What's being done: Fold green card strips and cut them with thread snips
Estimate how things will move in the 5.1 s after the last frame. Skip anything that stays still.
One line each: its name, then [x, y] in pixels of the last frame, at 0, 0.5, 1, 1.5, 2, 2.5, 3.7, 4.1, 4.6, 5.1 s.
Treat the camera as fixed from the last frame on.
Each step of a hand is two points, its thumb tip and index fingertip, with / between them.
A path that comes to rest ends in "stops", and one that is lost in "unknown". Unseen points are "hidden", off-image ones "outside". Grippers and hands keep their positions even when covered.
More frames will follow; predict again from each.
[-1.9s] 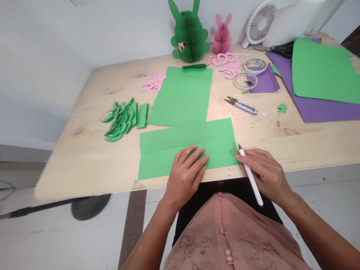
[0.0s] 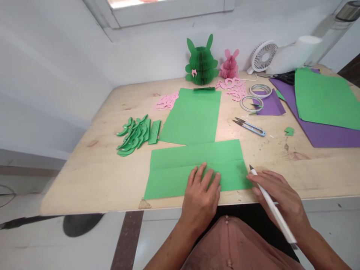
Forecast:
white pen: [272, 206] [242, 176] [242, 174] [239, 175] stops
right hand: [256, 189]/[250, 180] [223, 171]/[217, 165] [224, 168]/[221, 166] [222, 169]/[219, 167] stops

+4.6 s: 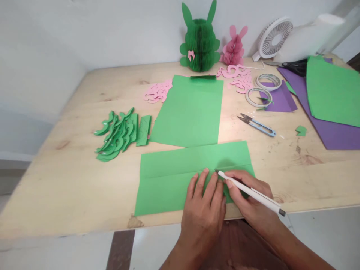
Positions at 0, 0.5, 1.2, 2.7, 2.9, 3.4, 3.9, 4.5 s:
white pen: [251, 193] [252, 194] [253, 191] [253, 193] [256, 193] [262, 194] [269, 193] [268, 193]
left hand: [221, 196]/[224, 183] [222, 197]/[224, 182] [221, 197]/[224, 183] [221, 197]/[224, 183] [221, 197]/[225, 183] [221, 197]/[227, 183] [220, 197]/[226, 185] [226, 197]/[233, 179]
right hand: [230, 182]/[224, 178] [229, 181]/[224, 179] [231, 179]/[226, 178] [233, 182]/[227, 178] [235, 181]/[228, 178] [240, 181]/[234, 178] [247, 180]/[241, 178] [248, 182]/[244, 178]

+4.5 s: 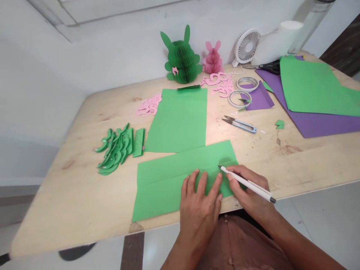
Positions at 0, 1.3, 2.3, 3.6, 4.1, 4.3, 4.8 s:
white pen: [247, 184] [251, 185] [275, 181] [240, 201] [250, 185] [233, 160] [241, 196]
right hand: [230, 176]/[226, 173] [236, 177]/[230, 174] [256, 171]/[252, 170] [232, 187]/[220, 179] [239, 173]/[227, 162] [224, 157]/[215, 146] [228, 181]/[217, 179]

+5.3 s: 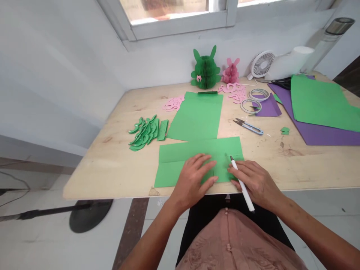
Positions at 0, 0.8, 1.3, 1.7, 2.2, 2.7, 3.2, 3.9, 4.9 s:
long creased green card strip: [200, 159] [198, 166] [202, 163] stops
white pen: [242, 184] [244, 185] [245, 187] [247, 188] [259, 195] [280, 160] [280, 146] stops
left hand: [215, 176]/[216, 164] [202, 151]/[204, 151] [206, 147]/[207, 151] [205, 148]/[207, 152] [204, 150]/[207, 153] [206, 151]/[208, 153] [206, 152]/[208, 154] [208, 152]/[211, 153] [213, 152]/[215, 153]
right hand: [234, 180]/[228, 173] [235, 178]/[228, 173] [235, 179]/[227, 176] [236, 180]/[227, 176] [245, 183]/[236, 179] [279, 156]/[267, 147] [287, 141]/[276, 132] [240, 186]/[232, 177] [237, 176]/[231, 176]

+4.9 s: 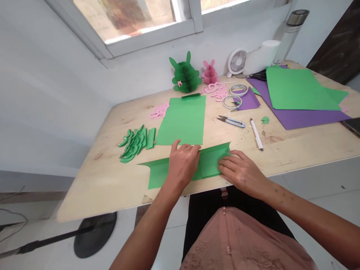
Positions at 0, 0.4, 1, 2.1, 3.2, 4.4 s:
long creased green card strip: [190, 165] [190, 165] [191, 170] [193, 171] [195, 183] [203, 186]
small folded green card piece: [214, 167] [218, 167] [240, 123] [247, 122] stops
left hand: [198, 151]/[201, 152] [196, 149]/[199, 152] [197, 154]/[201, 156] [200, 171]/[208, 168] [209, 190]/[215, 178] [228, 159]/[224, 164]
right hand: [222, 170]/[218, 172] [230, 172]/[223, 174] [253, 134]/[246, 135] [232, 153]/[230, 155] [230, 159]/[225, 155] [231, 161]/[224, 152]

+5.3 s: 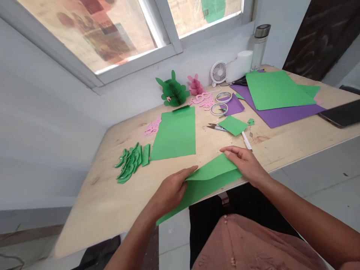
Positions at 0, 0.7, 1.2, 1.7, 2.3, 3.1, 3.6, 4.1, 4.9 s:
long creased green card strip: [200, 184] [193, 180] [192, 179] [191, 185] [192, 189] [192, 191] [194, 193] [199, 197] [197, 204]
left hand: [182, 183]/[199, 168] [190, 166]/[194, 164] [210, 159]/[211, 159] [212, 167]/[221, 158] [213, 173]/[223, 160] [216, 173]/[223, 162] [220, 179]/[226, 164] [217, 165]/[215, 170] [224, 166]/[220, 172]
right hand: [224, 152]/[219, 153] [223, 156]/[220, 154] [223, 158]/[218, 156] [225, 159]/[220, 159] [224, 158]/[221, 160] [227, 155]/[220, 159] [225, 160]/[219, 159] [225, 165]/[215, 156] [226, 164]/[216, 155]

